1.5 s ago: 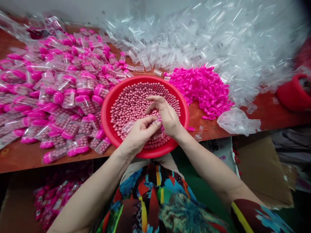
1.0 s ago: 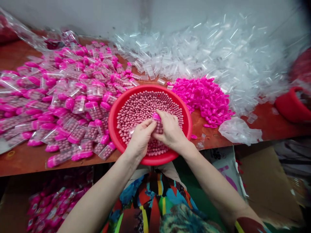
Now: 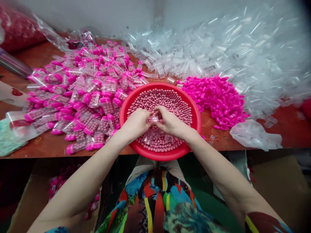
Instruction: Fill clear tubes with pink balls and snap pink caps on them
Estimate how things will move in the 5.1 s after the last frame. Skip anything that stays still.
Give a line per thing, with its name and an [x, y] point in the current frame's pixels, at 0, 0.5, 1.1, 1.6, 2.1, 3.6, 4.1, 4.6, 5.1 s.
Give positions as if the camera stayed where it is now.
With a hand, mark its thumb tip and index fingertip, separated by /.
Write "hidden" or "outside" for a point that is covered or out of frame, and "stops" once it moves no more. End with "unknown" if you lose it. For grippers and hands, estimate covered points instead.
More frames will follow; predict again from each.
clear plastic tube: [154, 119] [166, 113] [171, 112] [175, 111] [174, 121] [162, 127] [160, 128] [163, 127] [164, 131]
pink cap: hidden hidden hidden hidden [202, 111] [165, 118] [162, 120] [164, 121] [164, 124]
left hand: [152, 123]/[154, 122] [167, 117]/[164, 108] [156, 112]/[158, 110] [179, 118]/[177, 117] [174, 116]/[180, 113] [162, 125]/[167, 120] [166, 124]/[167, 123] [167, 124]/[168, 121] [167, 126]/[168, 124]
right hand: [155, 122]/[151, 110] [172, 112]/[171, 110] [165, 130]/[165, 129] [205, 115]/[200, 111] [203, 112]/[202, 110] [170, 120]/[165, 117] [167, 122]/[162, 122] [170, 121]/[166, 119] [170, 129]/[164, 127]

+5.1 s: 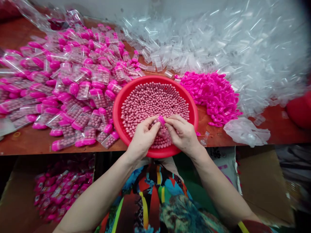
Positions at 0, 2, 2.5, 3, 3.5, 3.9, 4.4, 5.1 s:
clear plastic tube: hidden [143, 133] [148, 129] [160, 115] [168, 108] [172, 105] [176, 112] [153, 125]
right hand: [168, 126]/[161, 123] [168, 115]/[165, 107] [153, 133]/[149, 126] [163, 114]/[163, 111] [192, 110]/[188, 108] [194, 113]/[190, 110] [183, 109]/[176, 101] [166, 122]/[162, 118]

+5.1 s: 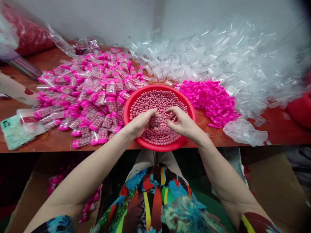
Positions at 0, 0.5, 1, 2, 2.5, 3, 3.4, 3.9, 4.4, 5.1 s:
clear plastic tube: [156, 121] [157, 120] [168, 103] hidden hidden hidden hidden hidden hidden hidden
clear plastic tube: [158, 127] [158, 127] [158, 127] [155, 124] [156, 110] [151, 113] [148, 112] [148, 114] [159, 116] [150, 98]
left hand: [159, 109]/[160, 119] [160, 105]/[162, 118] [169, 106]/[170, 105] [155, 127]/[156, 124] [157, 114]/[156, 107] [150, 112]/[149, 106] [145, 107]/[144, 103] [145, 114]/[146, 105] [139, 106]/[140, 102] [135, 97]/[143, 101]
right hand: [167, 120]/[164, 116] [168, 119]/[166, 118] [172, 122]/[168, 123] [156, 125]/[155, 122] [159, 113]/[158, 103] [155, 117]/[151, 112] [150, 114]/[148, 112] [147, 118]/[143, 113] [158, 116]/[158, 117] [147, 103]/[151, 101]

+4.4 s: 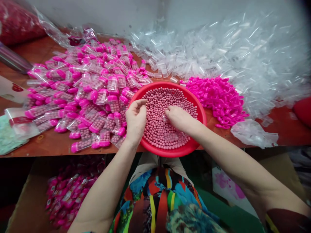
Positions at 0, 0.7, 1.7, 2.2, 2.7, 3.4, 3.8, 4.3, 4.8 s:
clear plastic tube: [166, 116] [156, 97] [158, 100] hidden hidden hidden hidden hidden hidden
clear plastic tube: [171, 137] [171, 137] hidden hidden [181, 135] [165, 119] [159, 120] [167, 98] [163, 101]
left hand: [146, 106]/[148, 102] [141, 96]/[149, 101] [142, 98]/[150, 103] [134, 97]/[142, 97] [137, 95]/[147, 100] [163, 119]/[163, 114] [152, 103]/[151, 104] [148, 98]/[151, 103] [148, 99]/[152, 103]
right hand: [165, 117]/[164, 118] [152, 102]/[157, 99] [152, 125]/[150, 116] [143, 108]/[144, 100] [183, 139]/[180, 139] [160, 125]/[157, 118] [160, 122]/[158, 123] [163, 105]/[166, 95] [185, 121]/[174, 121]

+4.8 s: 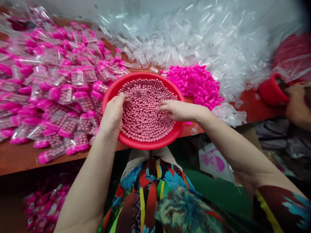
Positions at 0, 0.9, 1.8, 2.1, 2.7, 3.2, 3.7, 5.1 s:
clear plastic tube: [166, 120] [153, 113] [139, 100] [138, 97] hidden hidden hidden hidden
clear plastic tube: hidden hidden hidden hidden hidden [141, 42] [143, 96] [152, 102]
clear plastic tube: hidden hidden hidden hidden hidden hidden [133, 101] [123, 106]
left hand: [123, 93]/[129, 97] [127, 92]/[134, 103] [118, 91]/[128, 99] [115, 77]/[120, 77] [137, 69]/[145, 59] [144, 51]/[143, 42] [141, 97]/[140, 90] [132, 100]/[123, 91]
right hand: [166, 112]/[156, 114] [156, 115]/[155, 116] [137, 104]/[140, 102] [140, 105]/[141, 97] [146, 119]/[142, 118] [149, 109]/[148, 114] [149, 102]/[143, 94] [147, 109]/[148, 100]

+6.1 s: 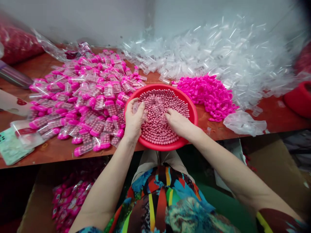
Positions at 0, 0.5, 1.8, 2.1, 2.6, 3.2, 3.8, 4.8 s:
clear plastic tube: [143, 114] [141, 116] [164, 114] [163, 116] [164, 119] [153, 122] hidden hidden
clear plastic tube: [137, 107] [134, 106] [151, 113] [151, 124] [147, 117] [142, 112] [144, 112] hidden
left hand: [146, 103]/[140, 100] [142, 103]/[136, 98] [159, 113]/[155, 107] [162, 116]/[159, 119] [150, 105]/[150, 111] [140, 103]/[138, 104] [145, 103]/[141, 104] [143, 99]/[154, 112]
right hand: [165, 121]/[161, 121] [159, 120]/[158, 116] [167, 120]/[164, 111] [159, 122]/[157, 111] [164, 125]/[161, 117] [151, 128]/[149, 122] [150, 118]/[146, 107] [154, 132]/[149, 128]

